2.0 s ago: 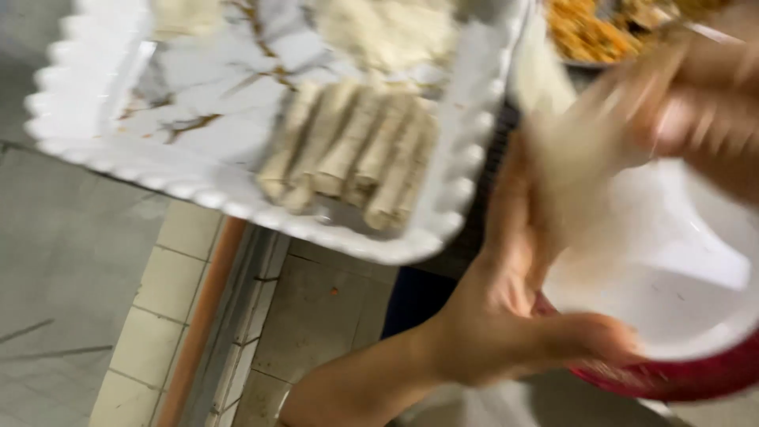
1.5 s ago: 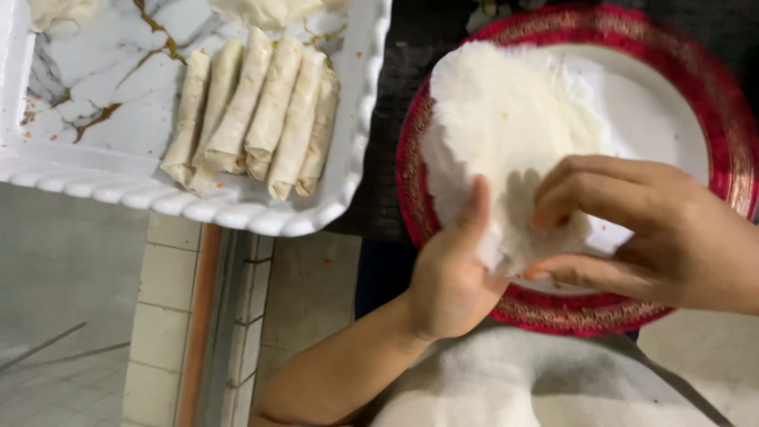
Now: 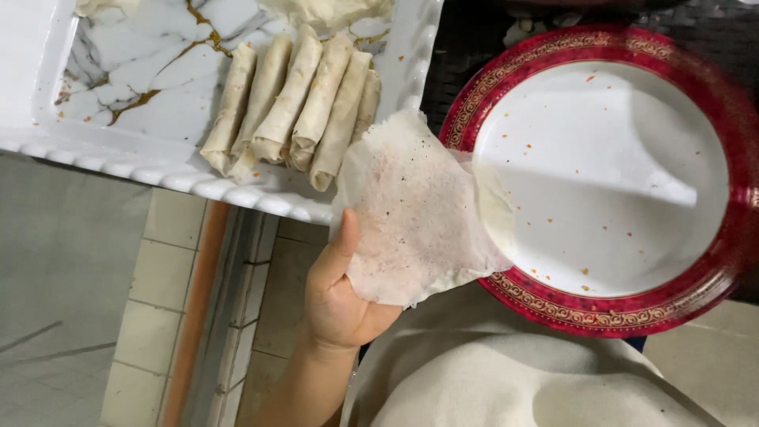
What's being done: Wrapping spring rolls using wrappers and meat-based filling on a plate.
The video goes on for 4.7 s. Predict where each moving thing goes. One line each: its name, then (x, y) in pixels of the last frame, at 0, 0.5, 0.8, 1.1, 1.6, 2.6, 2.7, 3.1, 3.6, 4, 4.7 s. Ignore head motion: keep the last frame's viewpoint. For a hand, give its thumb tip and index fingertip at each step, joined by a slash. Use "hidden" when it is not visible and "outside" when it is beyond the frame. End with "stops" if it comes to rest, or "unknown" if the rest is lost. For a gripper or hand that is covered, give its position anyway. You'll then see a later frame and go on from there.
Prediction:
stack of spring roll wrappers: (544, 76) (419, 42) (329, 18) stops
single spring roll wrapper: (421, 213) (427, 234) (628, 261) (601, 197) (580, 184) (581, 176) (581, 176) (570, 171) (580, 164) (595, 160) (588, 163)
left hand: (345, 213)/(406, 173) (364, 253)/(423, 201) (548, 256)/(572, 158) (541, 132)/(572, 31) (525, 215)/(544, 139) (502, 184)/(500, 166) (496, 189)/(516, 160) (504, 194)/(530, 183) (531, 230)/(537, 215) (527, 239)/(529, 223) (522, 246)/(533, 221)

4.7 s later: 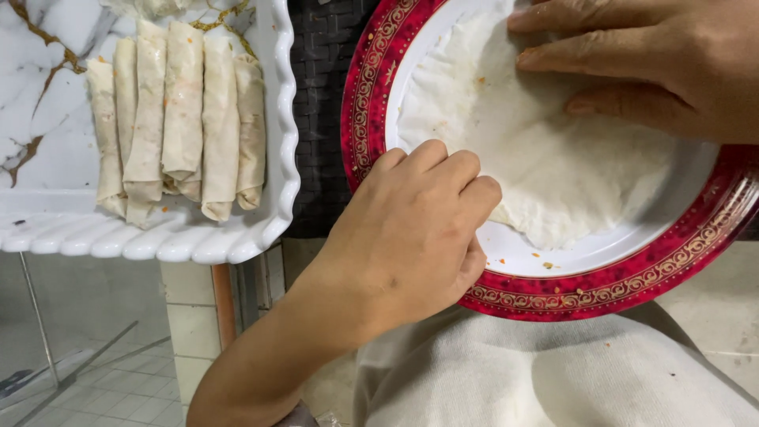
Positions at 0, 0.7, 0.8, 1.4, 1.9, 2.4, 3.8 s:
single spring roll wrapper: (528, 125) (535, 160) (534, 161) (534, 148) (532, 142) (534, 143) (519, 131)
left hand: (471, 236)/(479, 205) (480, 214)/(479, 193) (478, 221)/(485, 197) (469, 229)/(491, 203) (473, 250)/(479, 237) (482, 201)/(501, 153) (491, 225)/(460, 114)
right hand: (571, 106)/(530, 54) (526, 155)/(458, 116) (528, 152)/(456, 114) (544, 142)/(463, 105) (547, 135)/(466, 105) (555, 138)/(511, 89) (550, 249)/(487, 108)

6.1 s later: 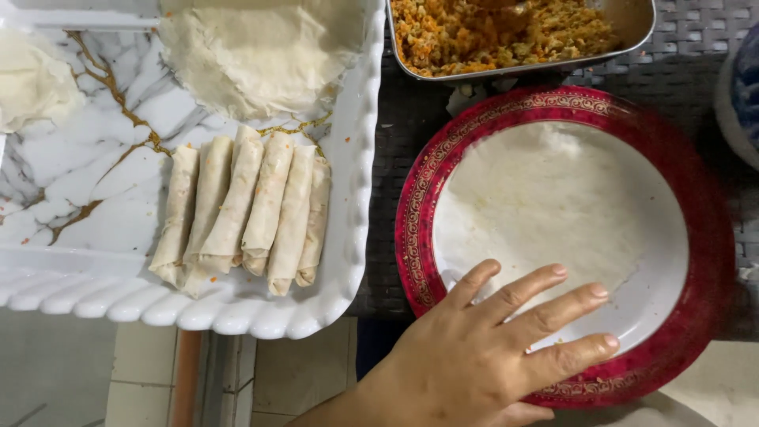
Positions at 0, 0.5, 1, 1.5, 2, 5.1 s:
metal spoon: hidden hidden (591, 251) (575, 281) (619, 249) hidden
portion of orange meat filling: hidden hidden (534, 247) (524, 305) (544, 301) (584, 340)
left hand: (550, 426)/(601, 337) outside/(598, 379) (546, 413)/(551, 406) (538, 383)/(529, 326) (563, 382)/(557, 307) (524, 386)/(529, 320)

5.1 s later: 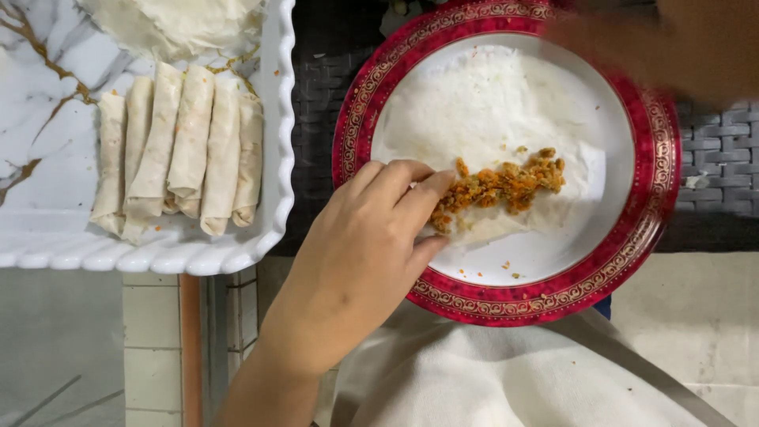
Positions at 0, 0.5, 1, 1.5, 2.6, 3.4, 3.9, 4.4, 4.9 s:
single spring roll wrapper: (486, 142) (486, 142) (486, 142) (486, 142) (486, 142) (486, 142) (486, 142) (456, 153) (463, 151)
portion of orange meat filling: (496, 187) (473, 191) (489, 189) (494, 183) (460, 193) (490, 193) (466, 205) (475, 205) (475, 205)
left hand: (444, 240)/(445, 175) (470, 231)/(452, 145) (485, 221)/(475, 172) (498, 186)/(479, 148) (428, 172)/(459, 138) (487, 202)/(490, 171) (437, 208)/(446, 182) (462, 259)/(451, 259) (480, 256)/(477, 222)
right hand: (560, 119)/(536, 45) (518, 211)/(485, 164) (533, 198)/(504, 170) (538, 184)/(514, 142) (527, 174)/(506, 150) (706, 132)/(683, 114) (552, 188)/(538, 167) (553, 240)/(536, 217) (564, 206)/(539, 183)

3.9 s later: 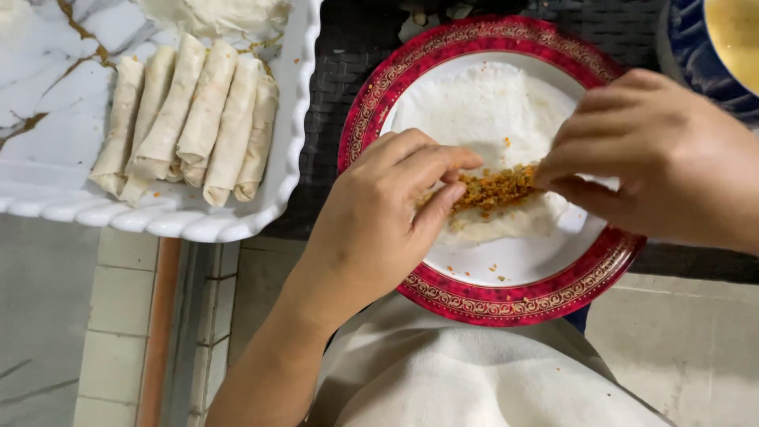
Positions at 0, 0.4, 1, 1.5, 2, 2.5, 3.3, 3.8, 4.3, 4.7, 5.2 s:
single spring roll wrapper: (486, 142) (478, 147) (484, 146) (492, 134) (488, 134) (490, 153) (498, 164) (498, 163) (493, 158) (513, 150) (548, 161)
portion of orange meat filling: (489, 190) (499, 189) (499, 189) (512, 172) hidden hidden hidden hidden hidden hidden hidden
left hand: (461, 190)/(473, 166) (475, 245)/(465, 244) (492, 245)/(494, 210) (486, 188)/(471, 180) (473, 149)/(470, 141) (469, 180)/(471, 178) (478, 196)/(472, 193) (472, 235)/(482, 203) (482, 212)/(470, 199) (505, 222)/(514, 156) (506, 205)/(562, 181)
right hand: (561, 192)/(550, 171) (556, 242)/(543, 219) (570, 210)/(549, 187) (557, 170)/(545, 149) (527, 191)/(499, 160) (523, 202)/(496, 173) (531, 201)/(514, 191) (522, 238)/(516, 205) (524, 230)/(509, 186) (534, 217)/(521, 188) (584, 226)/(596, 198)

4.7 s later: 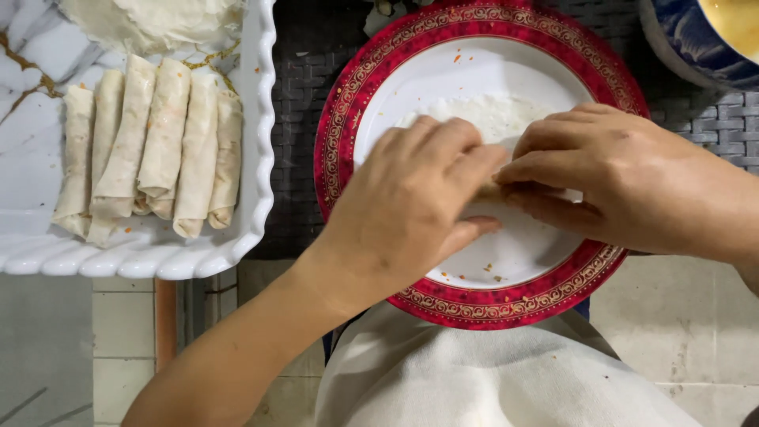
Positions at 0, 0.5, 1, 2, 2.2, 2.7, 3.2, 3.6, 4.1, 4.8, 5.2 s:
single spring roll wrapper: (498, 145) (535, 150) (501, 127) (463, 161) (461, 161) (471, 159) (478, 151) (485, 154) (474, 151) (485, 150) (477, 155)
left hand: (496, 225)/(499, 153) (496, 203)/(553, 172) (503, 195)/(538, 158) (387, 204)/(393, 204) (387, 193)/(392, 196) (365, 174)/(370, 174) (399, 167)/(390, 134) (419, 170)/(444, 112) (381, 162)/(378, 152) (437, 185)/(444, 155) (432, 206)/(445, 178)
right hand: (526, 210)/(510, 181) (580, 212)/(590, 182) (567, 215)/(562, 202) (556, 209)/(536, 180) (559, 210)/(539, 180) (567, 209)/(534, 179) (581, 212)/(529, 172) (577, 211)/(529, 172) (574, 212)/(525, 171) (572, 212)/(521, 168) (549, 195)/(536, 168)

